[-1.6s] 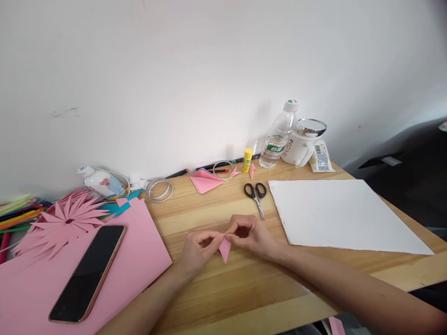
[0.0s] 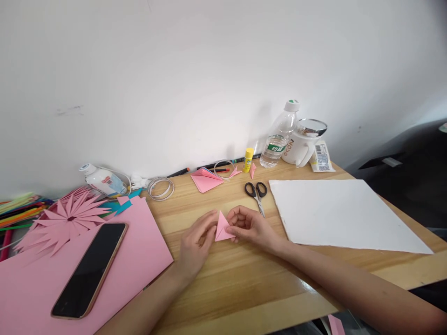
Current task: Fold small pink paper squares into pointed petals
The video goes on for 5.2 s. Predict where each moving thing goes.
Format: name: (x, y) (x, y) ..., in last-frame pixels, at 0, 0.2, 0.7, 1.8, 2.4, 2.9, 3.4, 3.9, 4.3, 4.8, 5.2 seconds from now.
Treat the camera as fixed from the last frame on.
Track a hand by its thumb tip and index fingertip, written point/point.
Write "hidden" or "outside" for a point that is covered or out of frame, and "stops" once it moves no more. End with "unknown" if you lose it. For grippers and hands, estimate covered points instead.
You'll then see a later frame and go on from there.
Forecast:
pink folded paper petal: (223, 229) (223, 227) (223, 229) (223, 228) (216, 229) (215, 231) (215, 232) (214, 234) (214, 235) (218, 241) (225, 245)
left hand: (215, 228)/(219, 219) (228, 234)/(226, 242) (227, 234)/(223, 247) (228, 235)/(225, 245) (223, 231)/(223, 231) (220, 232)/(217, 230) (218, 232)/(217, 228) (218, 233)/(213, 230) (217, 235)/(211, 230) (221, 240)/(216, 236) (230, 244)/(222, 232)
right hand: (229, 232)/(230, 223) (228, 232)/(228, 219) (225, 233)/(228, 237) (225, 243)/(232, 240) (225, 234)/(228, 234) (227, 238)/(225, 238) (230, 237)/(227, 237) (229, 236)/(227, 239) (230, 236)/(225, 236) (224, 235)/(225, 244) (227, 243)/(230, 250)

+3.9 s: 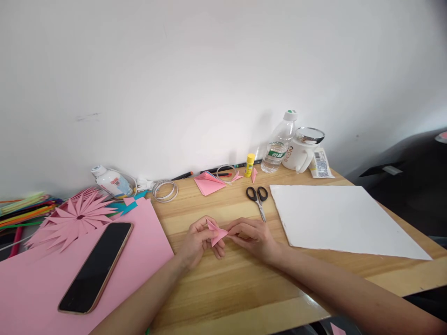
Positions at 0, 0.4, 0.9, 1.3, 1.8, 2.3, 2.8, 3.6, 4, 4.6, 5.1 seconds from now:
pink folded paper petal: (217, 234) (217, 235) (220, 240) (227, 244) (226, 240) (229, 244) (226, 233) (228, 230) stops
left hand: (220, 232)/(216, 230) (219, 234)/(214, 230) (223, 240)/(219, 236) (232, 243)/(225, 232) (229, 238)/(225, 220) (230, 239)/(227, 221) (229, 234)/(222, 225) (226, 228)/(227, 241) (229, 231)/(224, 240) (229, 231)/(228, 238) (230, 229)/(228, 238)
right hand: (231, 235)/(229, 238) (232, 236)/(227, 235) (227, 234)/(227, 243) (229, 242)/(231, 250) (229, 239)/(231, 247) (227, 240)/(235, 249) (227, 233)/(228, 242) (227, 232)/(231, 237) (226, 230)/(231, 236) (225, 229)/(231, 234) (227, 228)/(233, 233)

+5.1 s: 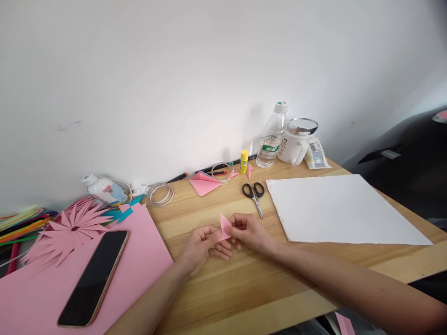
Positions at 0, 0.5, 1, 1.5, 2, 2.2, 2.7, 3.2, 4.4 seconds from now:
pink folded paper petal: (225, 229) (223, 239) (224, 225) (227, 228) (226, 230) (224, 227) (226, 227) (225, 227) (221, 230)
left hand: (225, 232)/(225, 240) (225, 236)/(224, 241) (225, 233)/(226, 236) (224, 233)/(223, 234) (221, 234)/(218, 231) (220, 233)/(218, 231) (223, 233)/(224, 232) (223, 233)/(225, 235) (221, 235)/(225, 231)
right hand: (222, 230)/(229, 234) (223, 237)/(228, 240) (224, 228)/(228, 230) (222, 237)/(220, 227) (223, 235)/(222, 234) (224, 232)/(223, 227) (225, 234)/(224, 230) (228, 229)/(230, 224) (224, 229)/(223, 231)

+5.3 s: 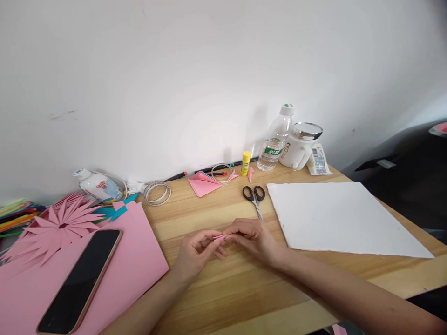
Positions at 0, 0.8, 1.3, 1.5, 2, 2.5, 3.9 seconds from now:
pink folded paper petal: (220, 238) (221, 241) (223, 237) (223, 234) (220, 236) (220, 234) (237, 202)
left hand: (223, 243)/(224, 238) (226, 244)/(227, 243) (224, 244)/(224, 251) (222, 242)/(225, 244) (221, 241)/(226, 242) (222, 237)/(222, 241) (214, 231)/(204, 217)
right hand: (227, 238)/(222, 240) (224, 239)/(218, 237) (224, 243)/(222, 240) (225, 240)/(221, 234) (225, 235)/(226, 238) (227, 236)/(233, 236) (243, 203)/(245, 205)

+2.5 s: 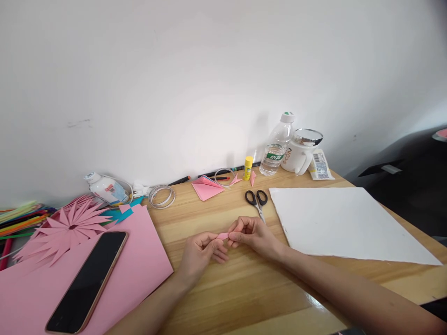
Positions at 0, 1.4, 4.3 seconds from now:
pink folded paper petal: (223, 236) (240, 205) (245, 188)
left hand: (226, 239)/(226, 243) (218, 233)/(208, 220) (205, 200)/(207, 205)
right hand: (231, 238)/(237, 238) (247, 206)/(249, 208) outside

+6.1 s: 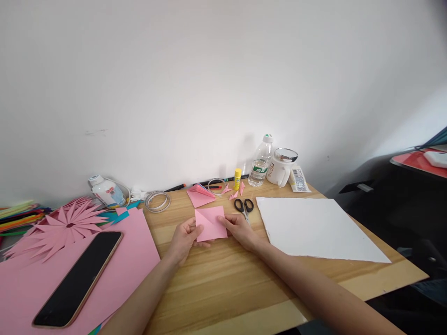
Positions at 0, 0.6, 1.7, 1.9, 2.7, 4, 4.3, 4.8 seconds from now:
small pink paper square: (211, 223) (219, 228) (216, 243) (214, 237) stops
left hand: (208, 225)/(209, 219) (211, 231)/(215, 224) (214, 236)/(216, 227) (212, 232)/(213, 225) (214, 235)/(214, 228) (215, 234)/(214, 231) (210, 228)/(211, 231) (206, 225)/(210, 228)
right hand: (218, 219)/(221, 230) (223, 218)/(223, 225) (216, 234)/(213, 227) (215, 238)/(213, 223) (217, 232)/(218, 229) (217, 231)/(217, 232) stops

